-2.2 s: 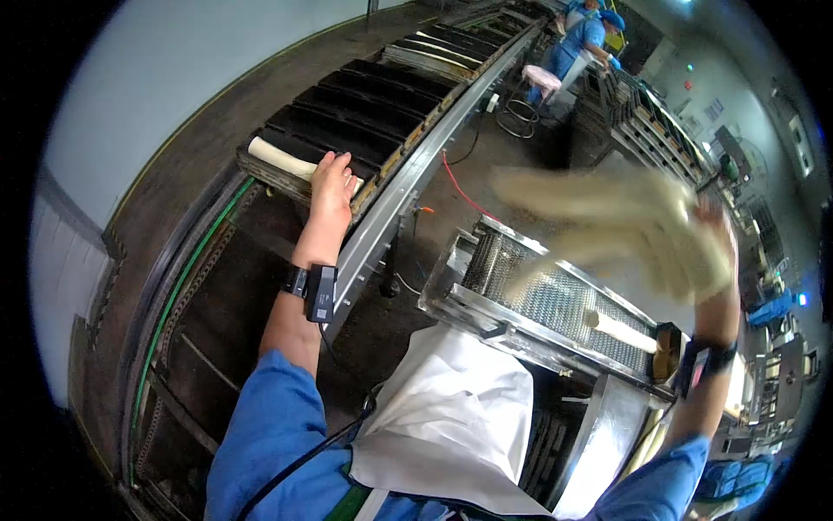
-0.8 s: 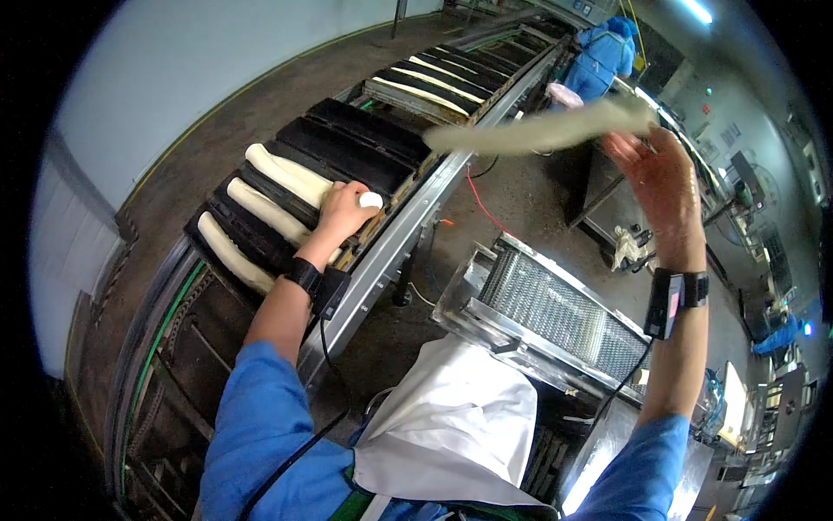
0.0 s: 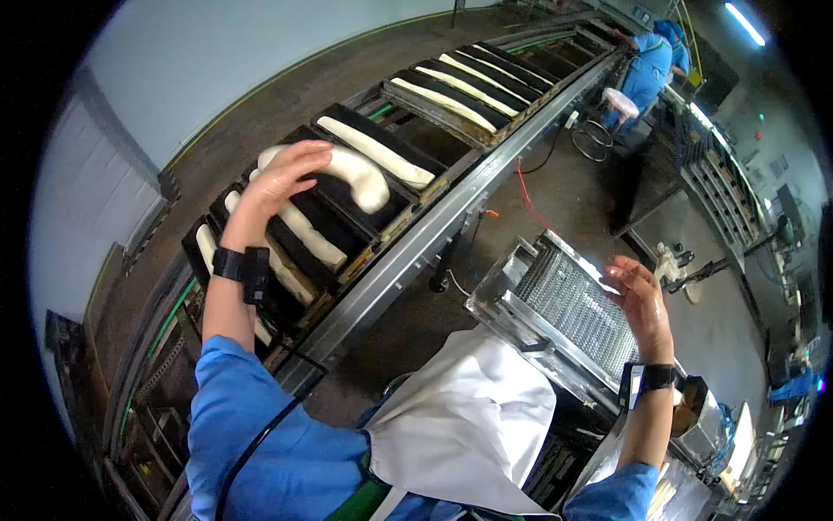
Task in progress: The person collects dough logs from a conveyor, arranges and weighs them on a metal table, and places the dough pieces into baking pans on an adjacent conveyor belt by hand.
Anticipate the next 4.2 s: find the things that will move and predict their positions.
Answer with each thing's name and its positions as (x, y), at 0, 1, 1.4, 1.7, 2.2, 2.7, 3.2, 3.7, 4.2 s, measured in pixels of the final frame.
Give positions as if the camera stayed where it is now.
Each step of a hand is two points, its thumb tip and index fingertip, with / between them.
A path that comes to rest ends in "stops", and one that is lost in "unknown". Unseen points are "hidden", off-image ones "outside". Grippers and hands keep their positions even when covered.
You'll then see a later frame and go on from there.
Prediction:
pale dough log: (336, 162) (260, 245) (240, 273) (220, 296) (238, 326) (238, 326) (158, 370) hidden hidden
pale dough log: hidden (643, 365) (627, 353) (618, 348) (636, 336) (641, 497) stops
pale dough log: hidden hidden hidden (672, 423) (672, 423) (672, 423) (634, 416) (657, 410) (667, 490)
left hand: (322, 151)/(316, 141) (247, 194)/(242, 176) (212, 242)/(194, 233) (215, 276)/(200, 251) (254, 187)/(250, 171) (387, 185)/(386, 159) (161, 386)/(169, 392) (209, 255)/(202, 237) (448, 224)/(467, 208)
right hand: (629, 273)/(619, 259) (595, 342)/(603, 325) (582, 349)/(593, 326) (571, 339)/(584, 318) (639, 333)/(641, 324) (624, 463)/(619, 462) (629, 355)/(639, 349) (601, 357)/(613, 341) (606, 511)/(611, 516)

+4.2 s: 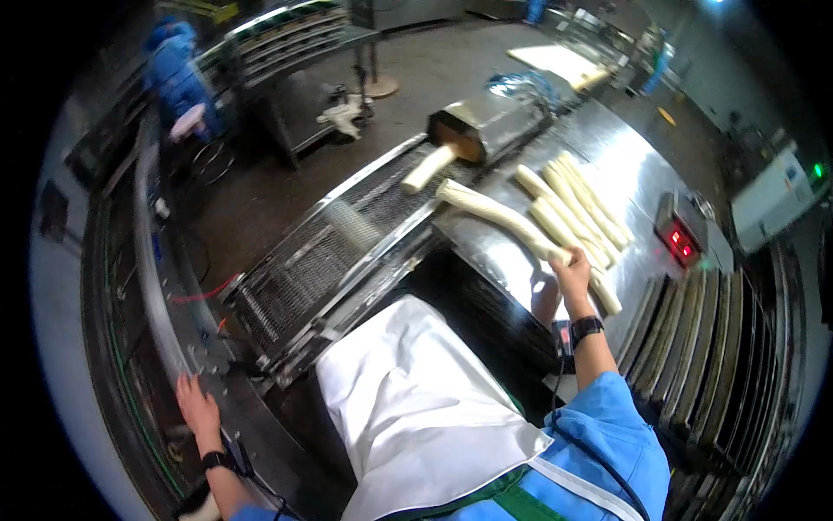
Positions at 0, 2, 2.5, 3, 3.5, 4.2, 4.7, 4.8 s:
pale dough log: (429, 167) (429, 167) (348, 204) (323, 228) (379, 271) hidden hidden hidden
pale dough log: hidden (438, 158) (438, 158) (438, 158) (438, 158) (374, 202) (369, 224) (371, 228)
left hand: (204, 398)/(192, 378) (216, 385)/(200, 369) (283, 282)/(273, 274) (298, 322)/(282, 304) (366, 328)/(362, 318) (360, 249)/(340, 213) (349, 265)/(341, 248) (350, 268)/(339, 251)
right hand: (550, 260)/(561, 250) (534, 266)/(565, 234) (539, 279)/(550, 238) (543, 286)/(552, 257) (504, 288)/(507, 254) (546, 284)/(568, 257) (534, 279)/(556, 242) (529, 276)/(551, 238)

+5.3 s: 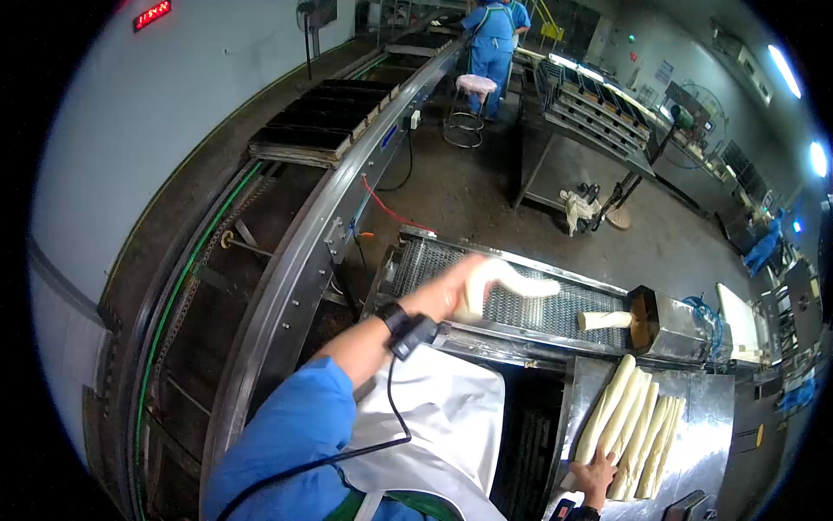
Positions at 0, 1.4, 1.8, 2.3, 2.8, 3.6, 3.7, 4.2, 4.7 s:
pale dough log: (497, 274) (94, 310) stops
bunch of dough logs: (620, 417) (206, 136) (140, 267) stops
pale dough log: hidden hidden (177, 209) (177, 209) (177, 209) (193, 265) (170, 255) (179, 306) (167, 337)
pale dough log: (605, 320) (605, 320) (530, 311) (458, 300) (193, 155) (177, 198) stops
pale dough log: hidden hidden hidden hidden hidden (541, 317) (541, 317) (541, 317) (503, 246)
left hand: (483, 253)/(493, 268) (312, 283)/(318, 269) (289, 313)/(291, 300) (292, 300)/(292, 291) (292, 300)/(296, 287) (189, 248)/(187, 232) (154, 223)/(158, 222) (142, 306)/(135, 317) (165, 323)/(154, 305)
right hand: (574, 470)/(602, 443) (428, 15)/(417, 23) (454, 324)/(457, 297) (477, 306)/(480, 279) (322, 95)/(320, 87) (472, 298)/(464, 289) (475, 293)/(467, 289) (474, 247)/(473, 236) (463, 269)/(463, 252)

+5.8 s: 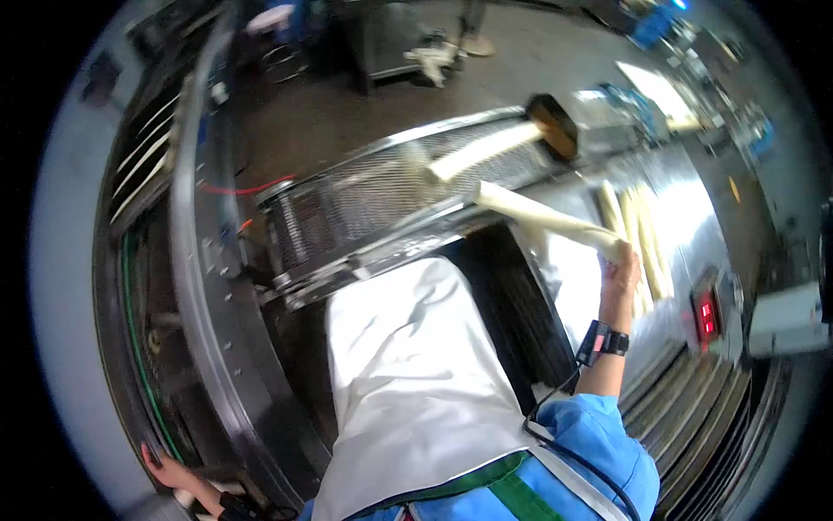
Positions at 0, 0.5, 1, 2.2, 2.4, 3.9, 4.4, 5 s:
pale dough log: (553, 219) (597, 282) (675, 277) (724, 300) (724, 300) (652, 255) stops
pale dough log: (484, 150) (484, 150) (461, 170) (607, 243) stops
pale dough log: hidden hidden hidden hidden hidden (415, 187) (404, 214) (363, 228)
left hand: (155, 449)/(143, 444) (338, 214)/(344, 187) (432, 181)/(423, 170) (548, 290)/(580, 266) unknown
right hand: (627, 242)/(620, 240) (584, 289)/(594, 278) (670, 280)/(661, 278) (714, 267)/(734, 266) (707, 252)/(725, 248) (633, 264)/(643, 251) (584, 318)/(613, 286) (589, 302)/(621, 281)

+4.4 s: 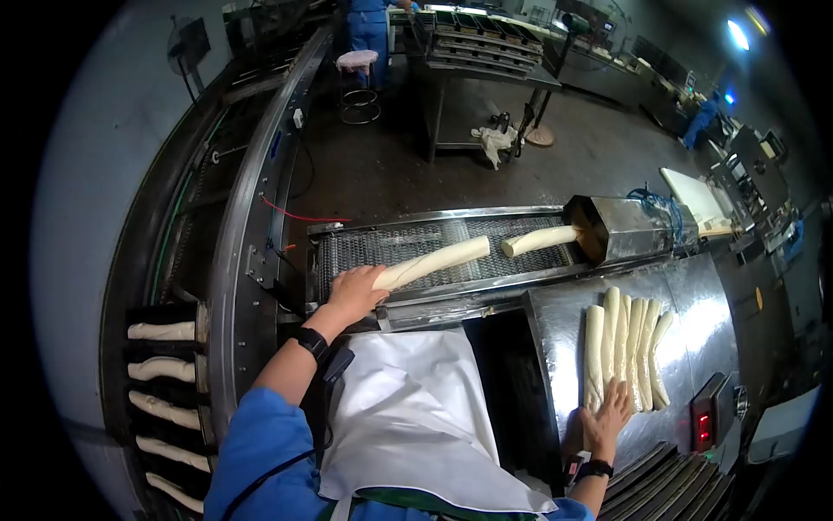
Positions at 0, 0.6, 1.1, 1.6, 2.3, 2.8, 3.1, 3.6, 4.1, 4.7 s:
pale dough log: (427, 264) (387, 268) (494, 341) (604, 342) (592, 331) stops
pale dough log: (540, 240) (540, 240) (540, 240) (478, 241) (435, 263) (399, 270) (380, 274) (495, 320) (580, 333) (572, 336)
pale dough log: hidden hidden hidden (543, 240) (543, 240) (543, 240) (543, 240) (543, 240) (471, 244) (445, 253)
left hand: (385, 294)/(383, 268) (342, 299)/(334, 277) (500, 352)/(510, 340) (444, 272)/(450, 231) (397, 291)/(399, 265) (356, 299)/(350, 276) (340, 305)/(332, 287) (522, 318)/(518, 325) (435, 272)/(434, 241) (407, 289)/(402, 262)
right hand: (578, 405)/(614, 379) (587, 391)/(623, 374) (542, 364)/(569, 329) (585, 402)/(623, 384) (582, 374)/(618, 352) (580, 380)/(617, 355) (582, 384)/(618, 359) (512, 347)/(535, 311) (579, 399)/(606, 382) (569, 393)/(613, 385)

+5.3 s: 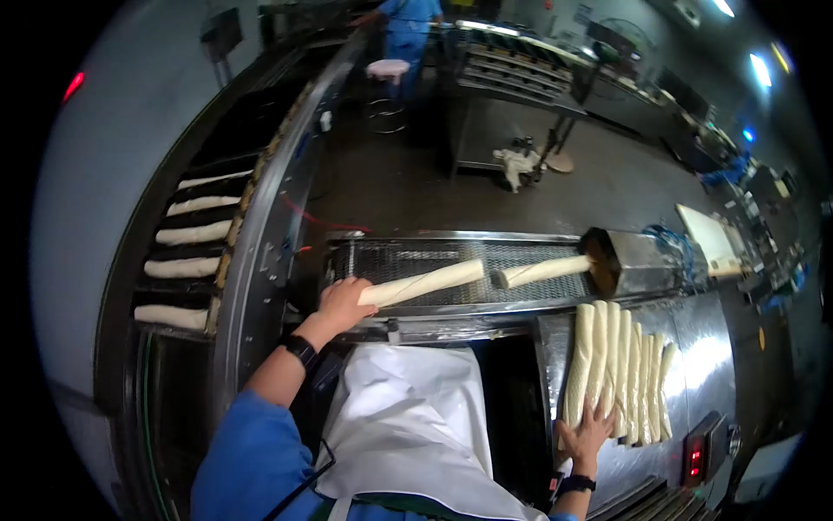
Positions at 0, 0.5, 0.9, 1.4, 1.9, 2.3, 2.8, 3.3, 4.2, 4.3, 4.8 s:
pale dough log: (416, 285) (341, 207) (194, 146) (170, 278) (170, 278) (170, 278) (168, 317) (176, 326) (164, 356) (164, 356) hidden
pale dough log: (544, 271) (544, 271) (544, 271) (485, 269) (418, 263) (187, 205) (158, 296) (158, 296) (158, 296) (158, 296) hidden
bunch of dough logs: (595, 363) (595, 363) (595, 363) (595, 363) (595, 363) (586, 364) (515, 315) (170, 216) (183, 269) (183, 269) hidden
pale dough log: hidden hidden hidden (559, 277) (559, 277) (559, 277) (559, 277) (559, 277) (514, 281) (560, 314) (610, 389)
left hand: (374, 309)/(370, 288) (328, 186)/(342, 190) (248, 134)/(256, 135) (450, 297)/(446, 274) (397, 250)/(405, 259) (202, 193)/(214, 191) (165, 293)/(164, 306) (172, 311)/(166, 319) (278, 277)/(279, 257) (266, 282)/(271, 263) (262, 280)/(262, 265)
right hand: (559, 424)/(588, 394) (562, 422)/(586, 390) (561, 418)/(585, 388) (560, 418)/(583, 388) (562, 414)/(584, 389) (560, 412)/(581, 388) (543, 281)/(532, 277) (265, 134)/(262, 118) (541, 296)/(550, 291) (594, 351)/(600, 351) (545, 384)/(575, 369)

